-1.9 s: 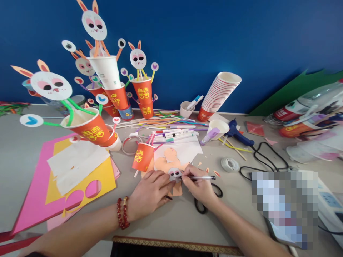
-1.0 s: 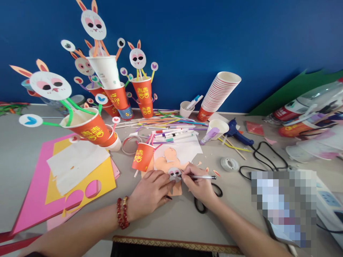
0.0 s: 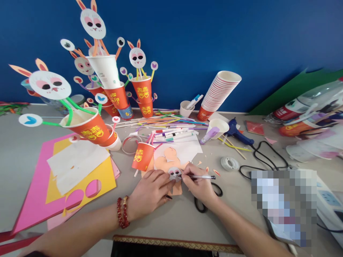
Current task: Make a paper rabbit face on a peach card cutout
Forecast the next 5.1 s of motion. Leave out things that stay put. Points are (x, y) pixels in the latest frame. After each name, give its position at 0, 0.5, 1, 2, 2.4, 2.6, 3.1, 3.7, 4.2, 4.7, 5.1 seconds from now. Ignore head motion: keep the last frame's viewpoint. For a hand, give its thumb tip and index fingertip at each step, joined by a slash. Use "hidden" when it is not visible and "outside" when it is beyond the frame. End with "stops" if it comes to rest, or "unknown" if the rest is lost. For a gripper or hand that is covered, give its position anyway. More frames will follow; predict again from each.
black gel pen: (199, 177) (199, 177) (202, 175) (191, 205) (205, 186) (214, 186) (188, 153) (182, 156) stops
white marker with red end: hidden hidden hidden hidden hidden hidden hidden hidden (163, 124) (205, 186) (204, 182)
red marker cap: hidden hidden hidden hidden hidden hidden hidden hidden (152, 126) (184, 187) (186, 191)
left hand: (169, 196)/(177, 182) (170, 197)/(176, 182) (167, 193)/(176, 182) (182, 232)/(173, 209) (201, 211)/(184, 196) (209, 209)/(188, 195) (184, 157)/(177, 156) unknown
right hand: (184, 174)/(187, 180) (184, 174)/(187, 179) (190, 171)/(188, 169) (183, 220)/(173, 222) (203, 179)/(199, 194) (205, 178)/(204, 193) (202, 166)/(195, 183) (186, 172)/(192, 184) (186, 176)/(188, 185) (192, 188)/(191, 188) (197, 180)/(192, 186)

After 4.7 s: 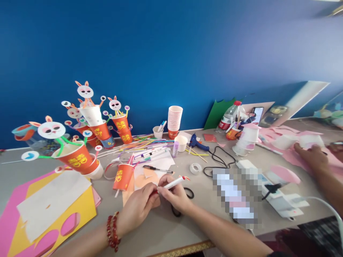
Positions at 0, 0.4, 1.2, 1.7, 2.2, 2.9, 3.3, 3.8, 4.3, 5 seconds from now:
white marker with red end: (170, 185) (170, 183) (173, 185) (172, 186) (172, 192) (179, 195) (173, 186) (174, 174) (166, 181) (164, 182)
red marker cap: (156, 191) (158, 195) (159, 196) (158, 197) (158, 204) (160, 200) (160, 198) (138, 200) (144, 207) (146, 208)
left hand: (156, 193)/(158, 196) (162, 195)/(162, 201) (163, 191)/(157, 207) (162, 200)/(158, 209) (162, 201)/(159, 218) (166, 205)/(160, 224) (165, 198)/(162, 210) (148, 195)/(140, 204) (145, 203)/(155, 192) (147, 205)/(154, 197)
right hand: (158, 188)/(161, 190) (162, 180)/(162, 189) (164, 181)/(164, 192) (166, 177)/(165, 189) (163, 187)/(163, 200) (167, 190)/(168, 206) (166, 176)/(165, 191) (166, 169)/(168, 179) (156, 182)/(158, 185) (158, 185)/(158, 189)

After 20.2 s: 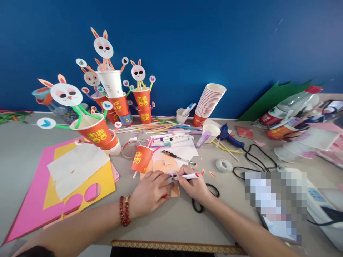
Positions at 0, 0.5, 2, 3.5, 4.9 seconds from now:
white marker with red end: (187, 176) (195, 173) (201, 186) (198, 180) (192, 182)
left hand: (168, 195)/(174, 188) (168, 193)/(177, 185) (171, 194)/(165, 198) (170, 198)/(173, 194) (170, 195)/(172, 193)
right hand: (180, 176)/(181, 180) (186, 171)/(187, 174) (194, 181)/(189, 184) (187, 175)/(187, 180) (182, 178)/(184, 184)

